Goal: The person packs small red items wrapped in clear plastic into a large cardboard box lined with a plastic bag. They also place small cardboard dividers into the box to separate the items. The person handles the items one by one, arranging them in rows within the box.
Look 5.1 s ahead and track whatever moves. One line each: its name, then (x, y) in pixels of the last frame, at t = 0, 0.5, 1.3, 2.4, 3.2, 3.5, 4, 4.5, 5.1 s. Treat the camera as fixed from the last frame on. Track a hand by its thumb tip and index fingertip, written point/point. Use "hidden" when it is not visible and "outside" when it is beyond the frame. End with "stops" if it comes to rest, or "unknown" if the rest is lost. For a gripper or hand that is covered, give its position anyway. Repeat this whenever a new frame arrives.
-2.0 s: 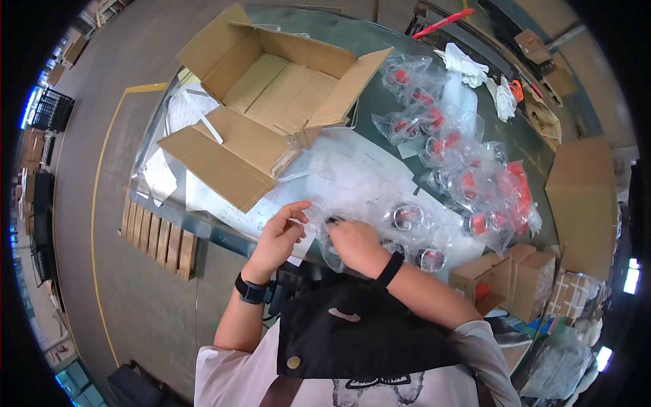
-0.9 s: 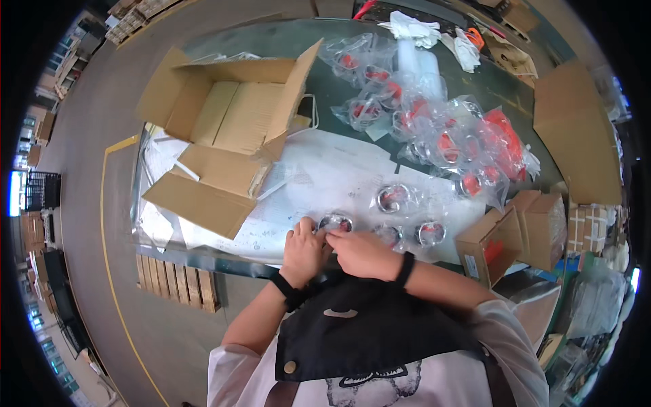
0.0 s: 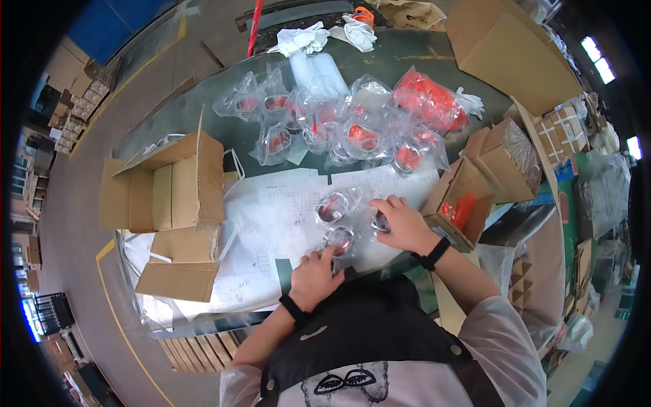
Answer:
bagged metal piston with red insert: (317, 258) (283, 270) (515, 295) (508, 285) (491, 260) (491, 262) hidden hidden hidden
bagged metal piston with red insert: (340, 240) (300, 254) (526, 270) (512, 281) (511, 272) (511, 272) hidden hidden hidden
bagged metal piston with red insert: (381, 220) (332, 209) (499, 265) (517, 261) (517, 261) (517, 261) hidden hidden hidden
bagged metal piston with red insert: (332, 209) (330, 196) (488, 274) hidden (474, 270) (474, 270) hidden hidden hidden
bagged metal piston with red insert: (362, 137) (362, 137) hidden hidden hidden hidden (363, 138) (344, 233) (344, 245)
left hand: (340, 270)/(334, 251) (291, 276)/(287, 263) (518, 284)/(512, 276) (517, 286)/(508, 274) (503, 325)/(504, 313) (510, 311)/(507, 298) (360, 145)/(343, 138) (340, 249)/(331, 235) (332, 249)/(318, 229)
right hand: (381, 234)/(371, 205) (318, 234)/(323, 213) (489, 270)/(489, 268) (521, 263)/(522, 259) (491, 261)/(489, 262) (507, 266)/(504, 268) (577, 284)/(567, 269) (354, 236)/(351, 222) (353, 239)/(355, 219)

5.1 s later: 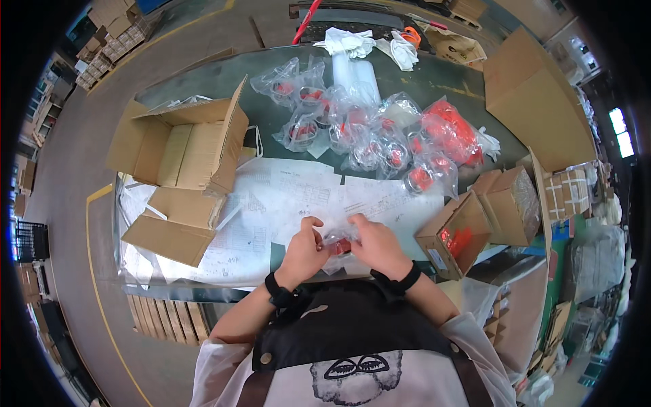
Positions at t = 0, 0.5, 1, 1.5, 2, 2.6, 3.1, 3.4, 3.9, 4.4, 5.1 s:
bagged metal piston with red insert: (340, 246) (328, 248) (335, 254) (338, 239) (295, 259) (300, 221) (264, 209) stops
bagged metal piston with red insert: (419, 180) (419, 180) (419, 180) (419, 180) (419, 180) (422, 180) (339, 245) (334, 244) (336, 241) (334, 232) (282, 222)
left hand: (327, 248)/(318, 226) (316, 256)/(311, 230) (332, 253)/(334, 241) (342, 263)/(340, 243) (287, 282)/(282, 251) (301, 233)/(296, 211) (332, 250)/(333, 234) (327, 275)/(329, 252) (322, 270)/(327, 251) (337, 254)/(335, 251) (299, 242)/(293, 219)
right hand: (350, 243)/(356, 224) (343, 259)/(344, 259) (357, 251)/(349, 242) (357, 252)/(351, 242) (307, 271)/(303, 259) (424, 180)/(446, 176) (357, 251)/(360, 243) (342, 251)/(334, 237) (343, 264)/(345, 262) (367, 246)/(348, 234) (351, 176)/(354, 165)

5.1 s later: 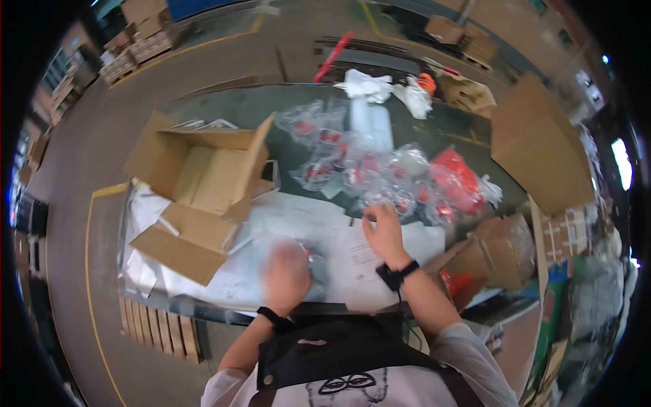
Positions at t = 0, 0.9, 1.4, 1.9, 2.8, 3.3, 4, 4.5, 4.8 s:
bagged metal piston with red insert: (295, 254) (278, 271) stops
bagged metal piston with red insert: (375, 207) (350, 287) (344, 274) (316, 256) stops
bagged metal piston with red insert: (401, 201) (401, 201) (399, 206) (364, 286) (347, 288) hidden hidden hidden (324, 279)
bagged metal piston with red insert: (444, 211) (444, 211) (444, 211) (444, 211) (441, 210) (370, 279) (366, 290) (364, 289) (376, 298)
left hand: (307, 274)/(305, 253) (334, 306)/(344, 289) (336, 293)/(332, 281) (357, 300)/(357, 287) (334, 293)/(334, 288) (358, 290)/(359, 260) (355, 283)/(355, 281) (351, 300)/(359, 279) (361, 290)/(363, 285)
right hand: (364, 220)/(368, 210) (359, 299)/(356, 291) (393, 210)/(404, 193) (380, 273)/(381, 270) (443, 206)/(464, 196) (388, 294)/(390, 283) (392, 326)/(391, 323) (368, 303)/(366, 299) (387, 308)/(390, 292)

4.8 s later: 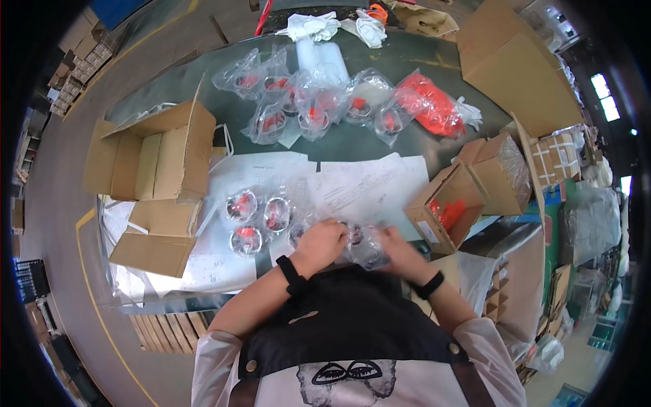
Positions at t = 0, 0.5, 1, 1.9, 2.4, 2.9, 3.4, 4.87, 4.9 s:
bagged metal piston with red insert: (300, 235) (300, 235) (310, 238) (312, 246) stops
bagged metal piston with red insert: (361, 242) (341, 236) (358, 232) stops
bagged metal piston with red insert: (391, 122) (391, 122) (391, 122) (354, 204) (349, 201) (409, 195) stops
bagged metal piston with red insert: (359, 106) (359, 106) (359, 106) (359, 106) (359, 106) (366, 110) (351, 192) (375, 186) (375, 186)
bagged metal piston with red insert: (314, 118) (314, 118) (314, 118) (314, 118) (314, 118) (314, 118) (314, 118) (309, 146) (309, 159)
left hand: (342, 238)/(343, 231) (336, 253)/(330, 237) (314, 243)/(311, 217) (346, 211)/(342, 206) (351, 217)/(345, 199) (333, 231)/(337, 215) (337, 199)/(339, 193) (292, 179)/(287, 158) (294, 176)/(289, 154)
right hand: (375, 252)/(374, 233) (348, 240)/(347, 234) (356, 189)/(368, 200) (359, 213)/(355, 203) (360, 207)/(350, 197) (350, 126)/(386, 99) (358, 167)/(360, 158) (309, 172)/(312, 173) (314, 184)/(317, 185)

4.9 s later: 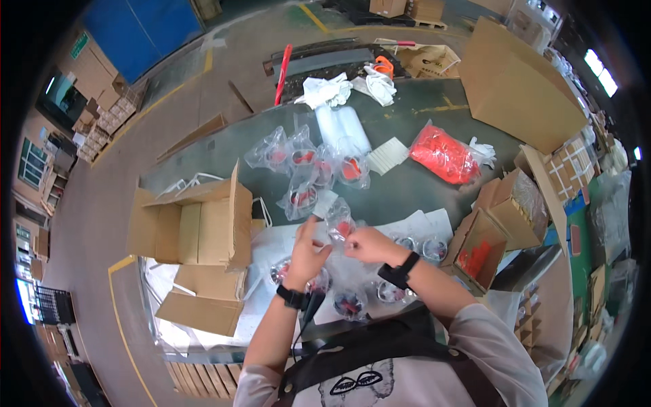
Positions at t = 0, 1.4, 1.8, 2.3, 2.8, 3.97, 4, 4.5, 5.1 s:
bagged metal piston with red insert: (342, 229) (361, 263) stops
bagged metal piston with red insert: (302, 196) (306, 209) (318, 230) (321, 226) (335, 233) hidden hidden hidden hidden
bagged metal piston with red insert: (352, 169) (352, 169) (352, 169) (352, 169) (351, 169) (367, 210) stops
left hand: (330, 244)/(324, 224) (312, 227)/(310, 222) (328, 252)/(323, 238) (323, 247)/(317, 232) (335, 256)/(328, 246) (349, 224)/(350, 203) (350, 223)/(350, 204) (350, 225)/(353, 205) (352, 215)/(352, 211)
right hand: (348, 250)/(351, 250) (316, 223)/(309, 203) (329, 234)/(326, 226) (332, 241)/(332, 238) (367, 180)/(369, 154) (375, 220)/(370, 219) (370, 218)/(364, 217) (371, 234)/(368, 233) (380, 244)/(379, 245)

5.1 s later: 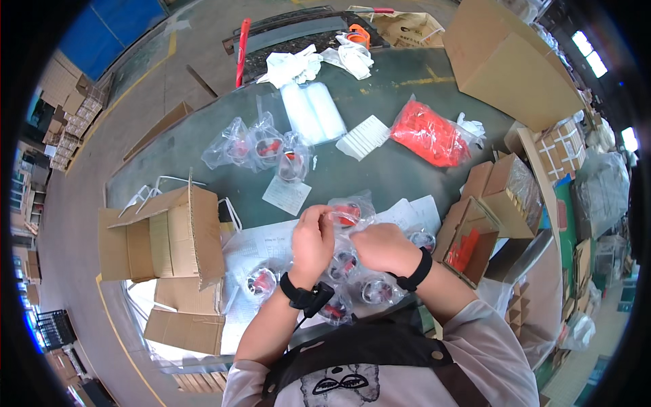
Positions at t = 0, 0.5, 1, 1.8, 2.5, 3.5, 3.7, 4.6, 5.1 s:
bagged metal piston with red insert: (347, 215) (349, 213) (352, 215) (345, 209) (366, 205) (366, 205) (366, 205) hidden hidden
bagged metal piston with red insert: (292, 165) (292, 165) (292, 165) (292, 165) (294, 213) (302, 205) (308, 195) hidden hidden
bagged metal piston with red insert: (269, 148) (269, 148) (269, 148) (269, 148) (269, 148) (269, 148) (269, 148) (273, 190) (275, 197)
left hand: (328, 216)/(329, 212) (333, 221)/(332, 213) (337, 226)/(334, 217) (340, 234)/(338, 218) (288, 215)/(279, 209) (311, 222)/(303, 207) (313, 210)/(308, 199) (281, 209)/(279, 209) (287, 217)/(275, 204)
right hand: (362, 245)/(361, 244) (344, 227)/(345, 226) (370, 229)/(355, 207) (362, 229)/(352, 217) (294, 211)/(295, 198) (313, 206)/(305, 198) (319, 206)/(306, 193) (284, 197)/(282, 179) (301, 213)/(297, 205)

